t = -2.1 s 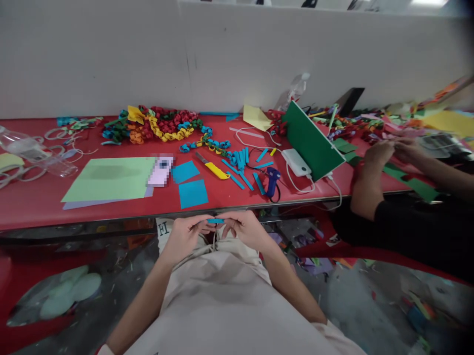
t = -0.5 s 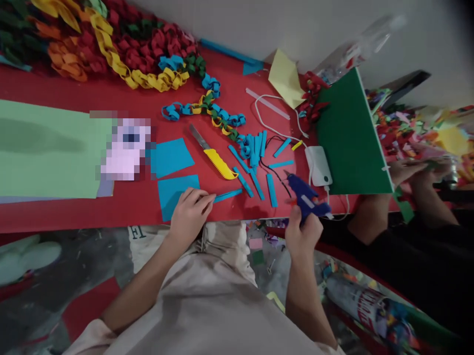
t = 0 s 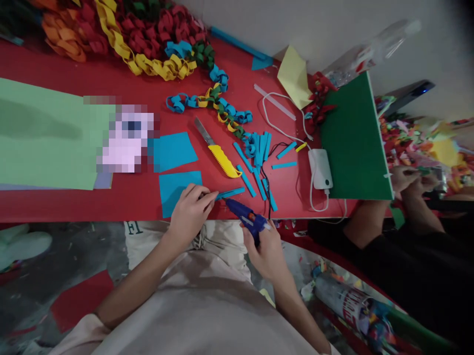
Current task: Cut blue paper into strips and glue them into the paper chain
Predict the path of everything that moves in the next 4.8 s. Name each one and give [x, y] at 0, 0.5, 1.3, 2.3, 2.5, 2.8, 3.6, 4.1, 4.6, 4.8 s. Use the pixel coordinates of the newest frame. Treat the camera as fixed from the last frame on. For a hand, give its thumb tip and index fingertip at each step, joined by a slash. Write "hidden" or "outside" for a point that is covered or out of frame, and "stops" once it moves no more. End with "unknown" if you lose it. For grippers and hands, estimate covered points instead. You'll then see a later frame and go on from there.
folded blue paper strip: [230, 194] [228, 194] [228, 195] [231, 197] [229, 196] [231, 196] [226, 198] [226, 201] [270, 170] hidden
dark blue glue gun: [250, 219] [251, 217] [263, 213] [305, 191] stops
blue paper piece: [178, 191] [178, 191] [178, 191] [178, 191] [178, 191] [178, 191] [178, 191] [178, 191] [183, 190] [184, 201]
left hand: [212, 198]/[218, 194] [211, 198]/[218, 194] [212, 198]/[218, 194] [213, 219]/[218, 200] [215, 219]/[219, 200] [230, 218]/[228, 198] [215, 205]/[213, 200] [227, 203]/[222, 203] [196, 212]/[196, 190] [179, 221]/[195, 209]
right hand: [245, 227]/[244, 230] [245, 225]/[247, 231] [259, 222]/[256, 224] [224, 221]/[222, 200] [240, 207]/[231, 194] [245, 204]/[237, 193] [246, 202]/[239, 192] [231, 199]/[229, 199] [269, 171]/[270, 165] [267, 166]/[270, 156]

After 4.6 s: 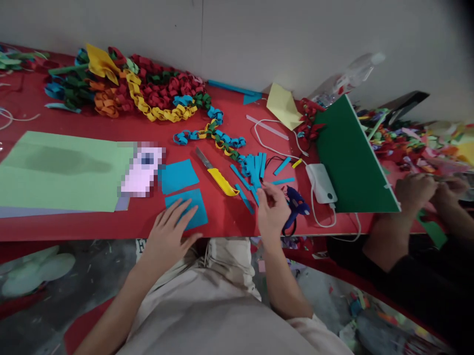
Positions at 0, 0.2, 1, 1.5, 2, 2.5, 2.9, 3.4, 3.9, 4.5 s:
blue paper piece: [187, 209] [188, 219] [211, 208] [229, 132] [228, 120] [234, 121] [247, 111] [249, 106] [238, 119] [240, 108]
left hand: [197, 229]/[197, 208] [183, 238]/[197, 226] [200, 201]/[196, 205] [229, 111]/[222, 100] [235, 91]/[228, 93] [239, 91]/[238, 93] [240, 128]/[257, 53] [254, 99]/[246, 107] [244, 79]/[235, 84] [232, 64]/[246, 37]
right hand: [261, 188]/[264, 182] [258, 184]/[262, 174] [220, 193]/[216, 194] [247, 120]/[237, 104] [238, 100]/[237, 96] [246, 89]/[243, 98] [270, 74]/[262, 88] [262, 82]/[256, 82] [262, 76]/[256, 101] [277, 71]/[263, 94]

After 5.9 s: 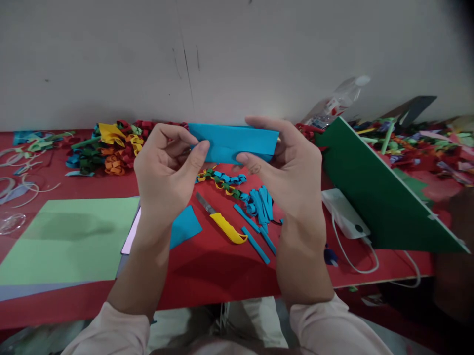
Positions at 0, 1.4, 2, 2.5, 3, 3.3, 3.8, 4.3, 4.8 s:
blue paper piece: [233, 143] [227, 157] [226, 163] [224, 160] [224, 168] [225, 163] [225, 166] [224, 169] [232, 166]
left hand: [216, 142]/[197, 145] [216, 153]/[216, 146] [226, 157]/[218, 154] [209, 149]/[215, 144] [205, 154]/[214, 154] [214, 151]/[216, 142] [222, 156]/[218, 152] [217, 155]/[227, 154] [225, 174]/[231, 171]
right hand: [236, 156]/[246, 123] [244, 159]/[231, 153] [225, 165]/[227, 155] [225, 172]/[220, 151] [244, 159]/[229, 153] [239, 157]/[229, 148] [233, 158]/[228, 157] [232, 159]/[228, 159] [239, 164]/[231, 156]

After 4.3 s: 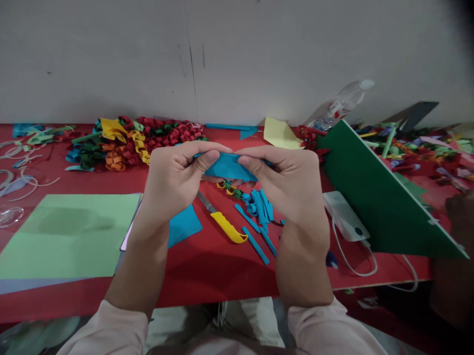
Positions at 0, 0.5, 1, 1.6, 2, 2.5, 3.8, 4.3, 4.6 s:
dark blue glue gun: [331, 259] [331, 259] [331, 259] [331, 259] [331, 259] [331, 259] [331, 259] [322, 258] [301, 290]
blue paper piece: [229, 167] [238, 164] [240, 163] [237, 155] [237, 156] [234, 159] [224, 265] [220, 259] [218, 264]
left hand: [223, 153]/[233, 152] [231, 172]/[237, 169] [238, 186]/[242, 172] [232, 155]/[224, 136] [233, 158]/[233, 148] [230, 161]/[228, 151] [210, 269]/[217, 262] [205, 271]/[208, 267] [202, 274]/[208, 268]
right hand: [237, 157]/[233, 158] [245, 162]/[236, 155] [245, 161]/[240, 153] [243, 159]/[240, 150] [244, 154]/[239, 150] [242, 160]/[233, 150] [236, 259]/[227, 258] [309, 264]/[323, 264] [287, 295]/[287, 297]

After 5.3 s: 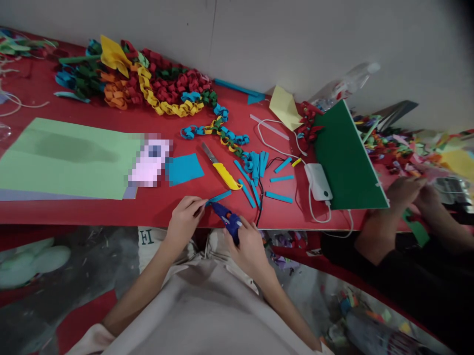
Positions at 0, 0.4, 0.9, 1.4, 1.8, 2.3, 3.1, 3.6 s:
dark blue glue gun: [229, 220] [237, 215] [252, 213] [294, 200] [298, 201] stops
blue paper piece: [218, 198] [217, 198] [217, 199] [220, 199] [220, 199] [215, 200] [218, 209] [230, 185]
left hand: [202, 205]/[209, 202] [202, 205]/[208, 202] [202, 205]/[208, 202] [203, 209]/[212, 205] [205, 222]/[209, 207] [208, 204]/[208, 198] [206, 209]/[209, 206] [178, 178]/[187, 176]
right hand: [226, 228]/[227, 230] [233, 225]/[237, 233] [247, 223]/[248, 230] [285, 205]/[296, 205] [212, 220]/[207, 202] [232, 203]/[228, 191] [233, 217]/[230, 208] [245, 190]/[240, 191]

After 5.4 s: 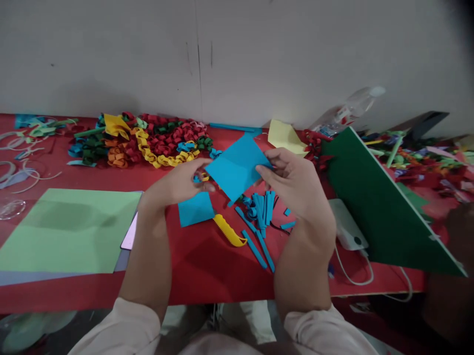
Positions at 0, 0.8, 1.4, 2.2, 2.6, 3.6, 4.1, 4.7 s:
blue paper piece: [238, 168] [233, 178] [232, 175] [234, 182] [231, 182] [239, 163] stops
right hand: [253, 167]/[260, 163] [254, 166]/[241, 159] [242, 164]/[237, 155] [239, 168]/[235, 167] [238, 169]/[235, 168] [263, 168]/[251, 142] [251, 167]/[249, 147] [252, 169]/[245, 153]

